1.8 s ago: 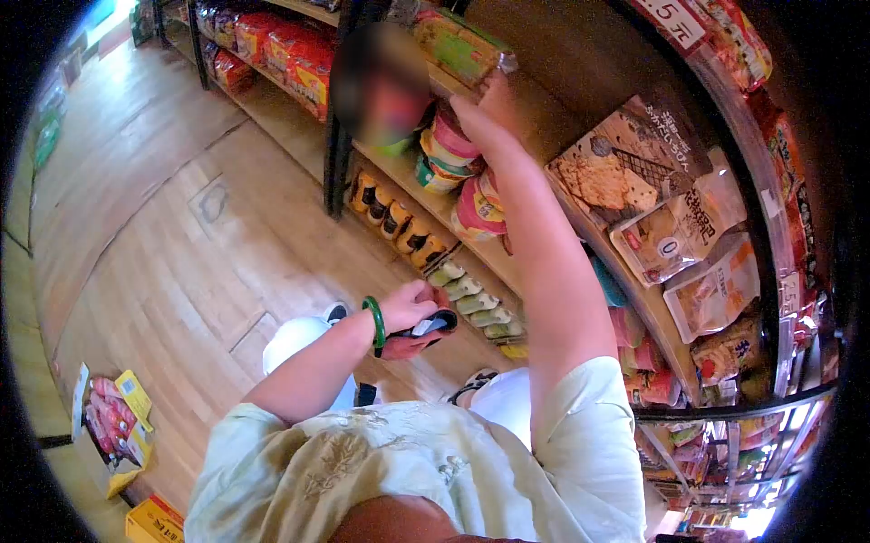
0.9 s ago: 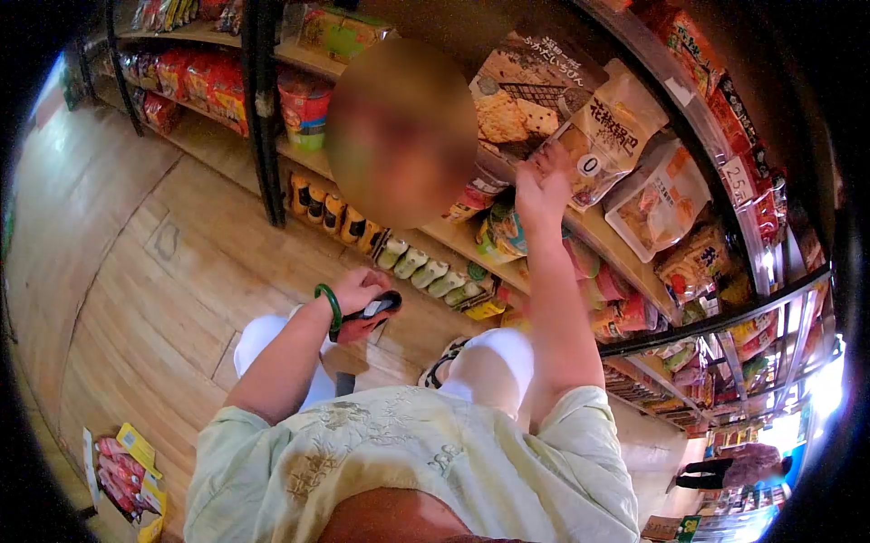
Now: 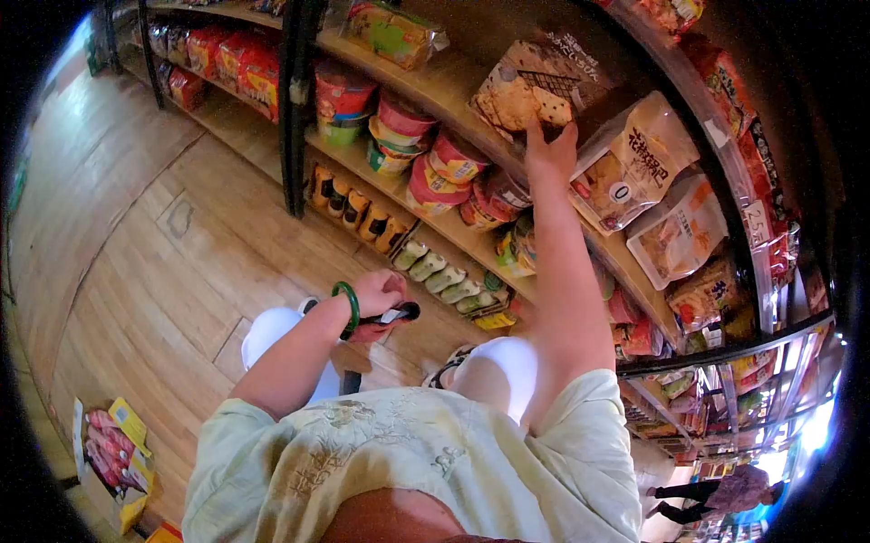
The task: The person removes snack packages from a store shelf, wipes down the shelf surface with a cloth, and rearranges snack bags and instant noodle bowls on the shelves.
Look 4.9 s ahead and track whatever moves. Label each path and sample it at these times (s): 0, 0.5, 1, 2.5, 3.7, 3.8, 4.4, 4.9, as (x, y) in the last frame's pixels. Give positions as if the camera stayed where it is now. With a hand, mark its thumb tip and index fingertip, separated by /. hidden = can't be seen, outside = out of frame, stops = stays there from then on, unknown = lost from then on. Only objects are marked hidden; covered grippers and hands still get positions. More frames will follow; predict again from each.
brown cracker bag: (538, 87) (490, 51) (478, 53) stops
tan snack pouch with a 0 label: (633, 166) (633, 166) (633, 166) (625, 176) (534, 240) (523, 247) (478, 333) (452, 334)
red and dark gray cloth: (385, 320) (384, 324) (382, 322) (379, 327) (370, 321) (369, 321) (363, 332) (375, 315)
left hand: (399, 296)/(401, 291) (401, 300)/(403, 290) (403, 300)/(405, 290) (400, 305)/(393, 302) (417, 310)/(409, 311) (414, 308)/(405, 307) (382, 310)/(378, 305) (364, 280)/(386, 282)
right hand: (531, 119)/(573, 120) (483, 86)/(522, 77) (503, 119)/(525, 102) (677, 213)/(679, 180) (612, 312)/(617, 309) (551, 271)/(548, 259) (509, 334)/(512, 320) (483, 335)/(488, 321)

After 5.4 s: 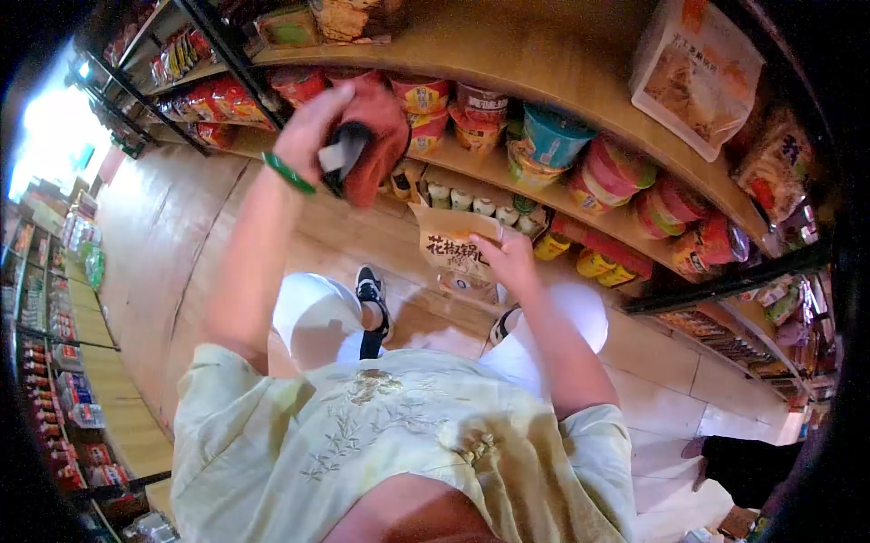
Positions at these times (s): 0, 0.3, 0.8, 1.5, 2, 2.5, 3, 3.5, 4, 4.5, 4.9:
tan snack pouch with a 0 label: (459, 254) (461, 240) (455, 265) (449, 272) (463, 256) (465, 261) (466, 273) (482, 268) (453, 258) (442, 269) (444, 261)
red and dark gray cloth: (364, 143) (435, 69) (569, 80) (426, 76) (439, 26) (569, 69) (571, 126) (430, 48) (567, 107) (463, 65) (453, 48)
left hand: (345, 84)/(373, 92) (432, 41)/(446, 28) (600, 108)/(588, 100) (450, 29)/(447, 30) (473, 7)/(463, 7) (602, 55)/(596, 50) (598, 105)/(602, 111) (452, 34)/(460, 32) (583, 87)/(597, 87) (470, 39)/(479, 34) (493, 32)/(483, 10)
right hand: (475, 239)/(478, 230) (474, 238)/(471, 228) (472, 256)/(467, 255) (473, 274)/(464, 267) (492, 268)/(484, 262) (483, 264)/(476, 255) (485, 283)/(476, 276) (493, 274)/(488, 270) (463, 270)/(463, 268) (466, 271)/(462, 268) (471, 262)/(463, 256)

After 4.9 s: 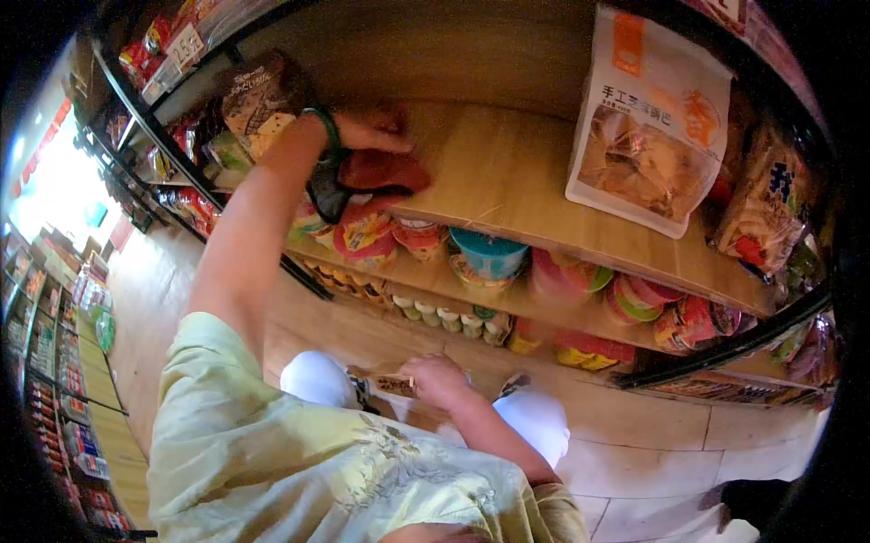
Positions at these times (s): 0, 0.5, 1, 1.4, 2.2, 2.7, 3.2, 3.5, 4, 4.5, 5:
tan snack pouch with a 0 label: (390, 384) (403, 383) (404, 375) (399, 372) (392, 375) (395, 382) (374, 381) (381, 407) (387, 363) (401, 172) (447, 84)
red and dark gray cloth: (370, 170) (379, 125) (430, 63) (472, 21) (549, 96) (440, 113) (509, 199) (372, 251) (344, 357) (349, 359) (356, 360)
left hand: (405, 145)/(401, 114) (366, 98)/(355, 86) (517, 10)/outside (473, 7)/outside (531, 90)/(520, 73) (460, 106)/(461, 91) (489, 209)/(504, 199) (368, 298)/(381, 290) (336, 340)/(342, 331) (340, 351)/(343, 342) (347, 353)/(353, 343)
right hand: (417, 383)/(409, 378) (429, 387)/(425, 383) (420, 389)/(421, 385) (412, 385)/(413, 380) (409, 386)/(412, 383) (411, 390)/(413, 385) (401, 383)/(397, 375) (414, 391)/(404, 380) (454, 345)/(464, 319) (410, 111)/(446, 78) (462, 20)/(488, 16)

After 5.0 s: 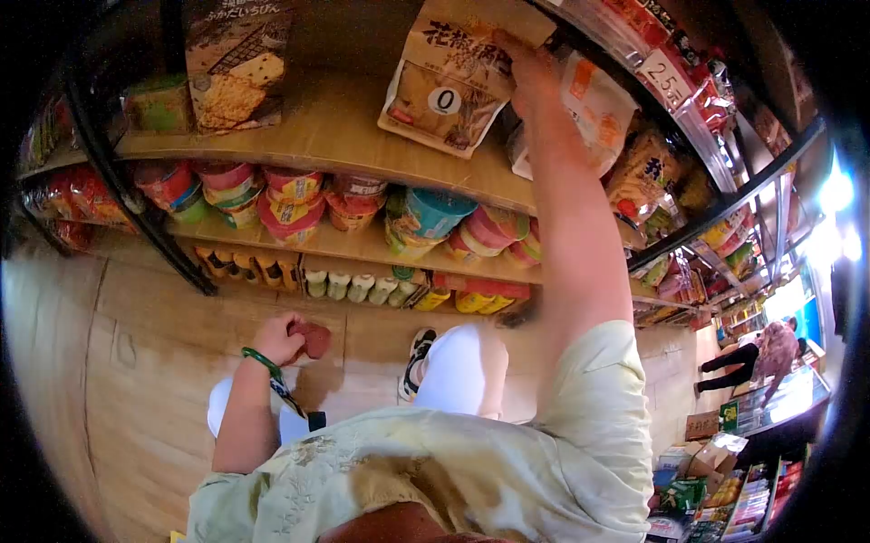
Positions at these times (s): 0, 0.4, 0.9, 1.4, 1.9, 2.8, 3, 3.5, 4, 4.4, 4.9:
tan snack pouch with a 0 label: (458, 72) (465, 74) (466, 69) (466, 60) (471, 53) (462, 54) stops
red and dark gray cloth: (310, 342) (317, 342) (315, 349) (313, 348) (312, 351) (307, 357) (310, 357) (317, 359) (315, 361) (316, 359) (305, 359)
left hand: (299, 337)/(300, 324) (306, 339)/(306, 329) (307, 346)/(300, 337) (302, 347)/(302, 337) (302, 347)/(301, 338) (299, 354)/(296, 338) (307, 348)/(304, 338) (307, 354)/(310, 343) (309, 356)/(310, 349) (307, 356)/(311, 346) (296, 353)/(299, 346)
right hand: (501, 34)/(507, 33) (491, 48)/(510, 49) (459, 93)/(483, 92) (463, 87)/(484, 76) (468, 79)/(487, 80) (292, 254)/(277, 239) (260, 449)/(204, 425) unknown

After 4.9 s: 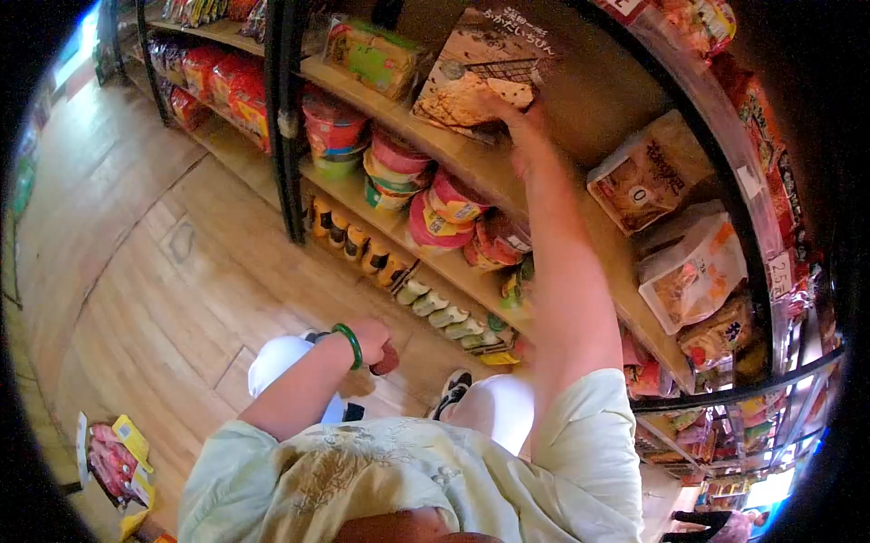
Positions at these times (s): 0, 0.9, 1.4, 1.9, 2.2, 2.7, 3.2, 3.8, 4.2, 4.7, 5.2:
brown cracker bag: (478, 76) (477, 83) (516, 108) (637, 230) (639, 263) (670, 281) (674, 279) (673, 280) (677, 281) (684, 289) (682, 282)
red and dark gray cloth: (383, 358) (384, 359) (382, 360) (395, 335) (422, 267) (475, 137) hidden hidden hidden (519, 224) (463, 353)
left hand: (378, 350)/(383, 344) (379, 353)/(387, 342) (379, 354)/(379, 346) (399, 320)/(398, 314) (414, 220)/(424, 220) (496, 134)/(498, 117) (543, 182)/(546, 159) (534, 158)/(544, 140) (523, 148)/(535, 134) (514, 214)/(529, 208) (467, 336)/(479, 332)
right hand: (481, 97)/(514, 83) (470, 109)/(539, 98) (517, 140)/(543, 116) (654, 251)/(639, 229) (656, 283)/(641, 262) (670, 282)/(652, 257) (671, 280)/(653, 250) (670, 279)/(654, 253) (671, 276)/(654, 251) (674, 278)/(658, 253) (667, 272)/(651, 247)

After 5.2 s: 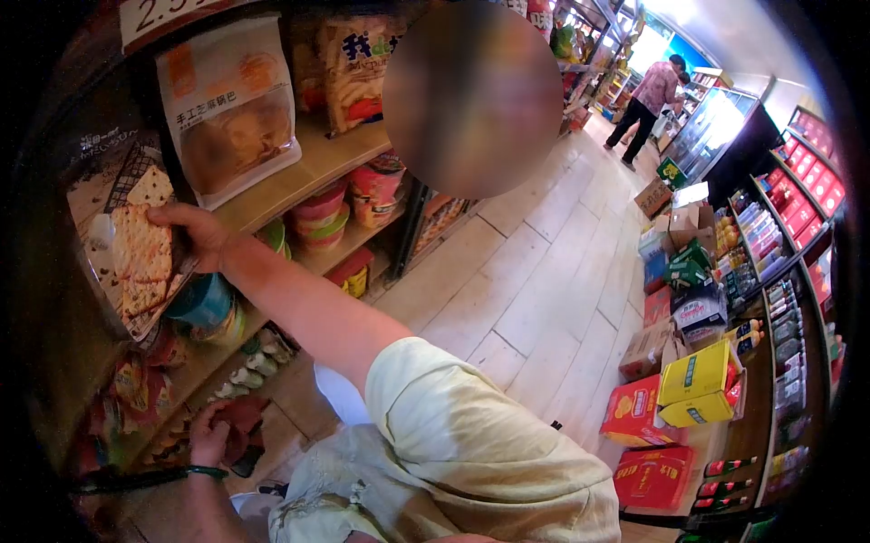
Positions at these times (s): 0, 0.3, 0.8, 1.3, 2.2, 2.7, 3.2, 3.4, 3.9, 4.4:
brown cracker bag: (126, 233) (128, 239) (135, 248) (73, 289) (61, 235) (49, 248) stops
red and dark gray cloth: (241, 429) (265, 449) (274, 465) (262, 476) (264, 475) (258, 483) (263, 487) (264, 484) (257, 486) (263, 478)
left hand: (223, 423)/(225, 406) (252, 443)/(251, 431) (264, 465)/(263, 459) (254, 480)/(254, 470) (255, 478)/(255, 472) (253, 485)/(260, 483) (256, 490)/(258, 486) (256, 485)/(255, 479) (247, 485)/(249, 478) (249, 480)/(244, 469)
right hand: (152, 209)/(133, 219) (153, 210)/(135, 218) (160, 219)/(152, 225) (81, 266)/(88, 254) (69, 248)/(99, 188) (69, 259)/(63, 219) unknown

